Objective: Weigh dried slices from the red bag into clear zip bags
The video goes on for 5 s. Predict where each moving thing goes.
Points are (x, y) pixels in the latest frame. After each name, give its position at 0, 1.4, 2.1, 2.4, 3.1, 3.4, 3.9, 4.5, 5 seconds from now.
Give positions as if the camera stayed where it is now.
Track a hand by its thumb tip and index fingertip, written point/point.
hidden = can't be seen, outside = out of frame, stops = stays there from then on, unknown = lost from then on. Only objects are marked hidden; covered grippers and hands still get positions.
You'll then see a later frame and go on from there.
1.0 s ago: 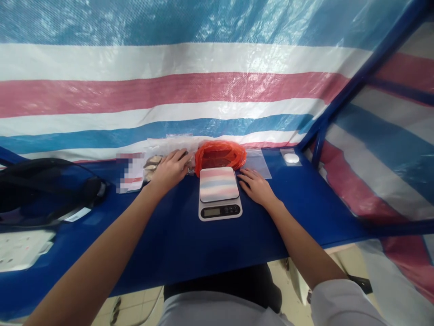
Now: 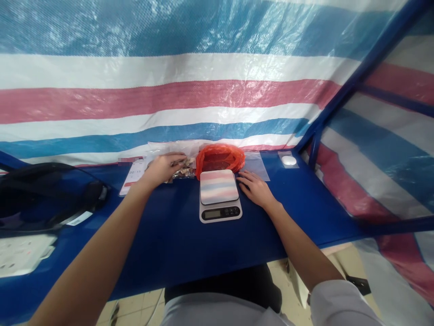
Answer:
clear zip bag for dried slices: (180, 162) (207, 184) (212, 188) (210, 188) (207, 182) (205, 179) stops
left hand: (187, 163)/(188, 160) (194, 183)/(193, 177) (216, 176)/(215, 179) (215, 169)/(212, 176) (216, 168)/(213, 172) (214, 166)/(211, 169) (214, 166)/(210, 169) (210, 161)/(207, 169) (202, 166)/(200, 168)
right hand: (241, 183)/(235, 180) (223, 172)/(223, 169) (216, 175)/(215, 171) (215, 174)/(213, 169) (215, 173)/(213, 176) (212, 169)/(210, 172) (216, 167)/(215, 170) stops

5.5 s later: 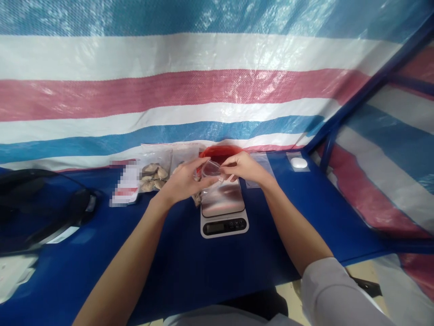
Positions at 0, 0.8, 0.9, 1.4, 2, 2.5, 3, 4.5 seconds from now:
clear zip bag for dried slices: (207, 181) (210, 176) (210, 175) (208, 181) (217, 177) (205, 156) (212, 154) (214, 151)
left hand: (217, 179)/(213, 160) (222, 179)/(214, 161) (223, 179)/(214, 160) (222, 182)/(214, 159) (218, 185)/(212, 172) (206, 164)/(199, 153) (210, 158)/(208, 150) (207, 137)/(204, 142)
right hand: (220, 172)/(218, 176) (224, 163)/(225, 168) (224, 160)/(223, 165) (211, 173)/(217, 182) (223, 164)/(220, 162) (232, 139)/(228, 141) (227, 144)/(225, 145) (229, 153)/(229, 157)

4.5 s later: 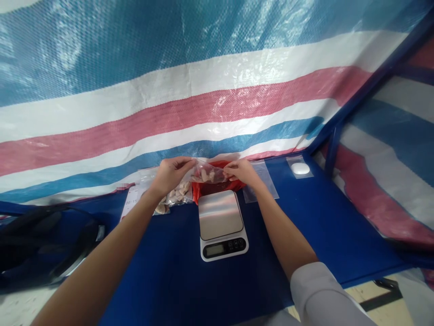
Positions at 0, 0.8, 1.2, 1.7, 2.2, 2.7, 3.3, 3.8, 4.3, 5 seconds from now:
clear zip bag for dried slices: (208, 172) (210, 170) (212, 166) (209, 167) (204, 171) (206, 169) (204, 172) (201, 172) (200, 174) (195, 173)
left hand: (198, 162)/(197, 165) (197, 165)/(195, 168) (199, 157)/(198, 160) (194, 162)/(193, 165) (191, 161)/(192, 164) (190, 165)/(191, 166) (187, 164)/(190, 166) (185, 166)/(187, 167) (185, 168)/(186, 168) (178, 171)/(181, 170)
right hand: (224, 171)/(224, 175) (227, 171)/(226, 173) (228, 170)/(223, 170) (226, 170)/(224, 171) (220, 174)/(220, 175) (227, 170)/(225, 173) (222, 173)/(222, 177) (218, 172)/(218, 175) (216, 173)/(216, 177) (214, 173)/(216, 172)

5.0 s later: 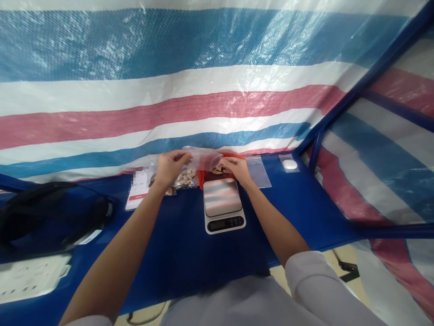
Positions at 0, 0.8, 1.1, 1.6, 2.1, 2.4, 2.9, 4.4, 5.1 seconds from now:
clear zip bag for dried slices: (203, 159) (219, 176) (218, 187) (225, 186) (252, 178) (260, 171) (256, 169) stops
left hand: (191, 155)/(192, 156) (209, 167)/(207, 163) (224, 176)/(222, 179) (227, 176)/(225, 178) (239, 178)/(238, 174) (255, 186)/(258, 183) (259, 191)/(258, 188) (259, 189)/(255, 185) (198, 201)/(199, 193)
right hand: (220, 160)/(220, 161) (230, 169)/(231, 171) (230, 176)/(230, 175) (241, 175)/(239, 171) (261, 164)/(261, 163) (267, 157)/(268, 157) (257, 156)/(256, 157) (249, 167)/(245, 165) (245, 199)/(241, 191)

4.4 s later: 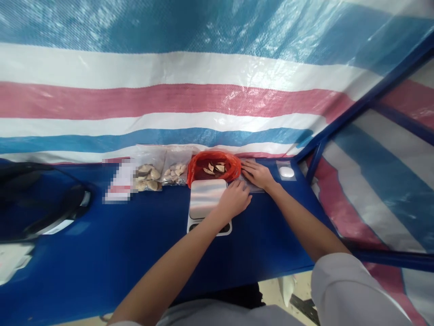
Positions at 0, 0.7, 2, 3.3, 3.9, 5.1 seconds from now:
clear zip bag for dried slices: (175, 167) (175, 167) (175, 167) (177, 167) (171, 171) (202, 197)
left hand: (251, 195)/(247, 190) (183, 201)/(186, 192) (180, 205)/(182, 194) (180, 174)/(186, 166) (172, 179)/(171, 168) (176, 195)/(172, 186)
right hand: (244, 171)/(240, 168) (235, 204)/(232, 195) (235, 201)/(231, 192) (233, 198)/(230, 190) (229, 197)/(223, 188) (214, 189)/(215, 185)

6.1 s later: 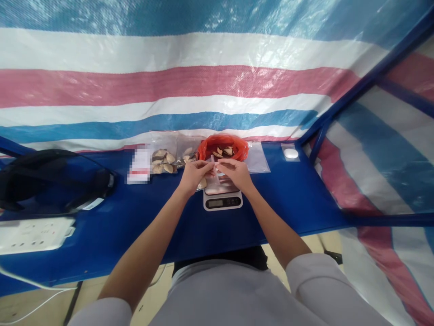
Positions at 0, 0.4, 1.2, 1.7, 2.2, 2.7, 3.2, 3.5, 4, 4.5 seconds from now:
clear zip bag for dried slices: (211, 177) (213, 175) (212, 175) (208, 173) (213, 173) (206, 171) (210, 166) (210, 164) (210, 165) (208, 156)
left hand: (217, 163)/(214, 167) (218, 163)/(216, 168) (217, 165)/(215, 170) (206, 166)/(203, 171) (210, 163)/(207, 168) (204, 165)/(205, 157) (213, 173)/(208, 151) (211, 170)/(208, 154) (213, 170)/(208, 155) unknown
right hand: (216, 166)/(216, 163) (216, 169)/(214, 169) (216, 169)/(214, 171) (222, 165)/(222, 167) (215, 165)/(214, 165) (218, 162)/(217, 163) (216, 159)/(216, 162) (216, 152)/(215, 155) (210, 157)/(207, 159) (222, 145)/(221, 146)

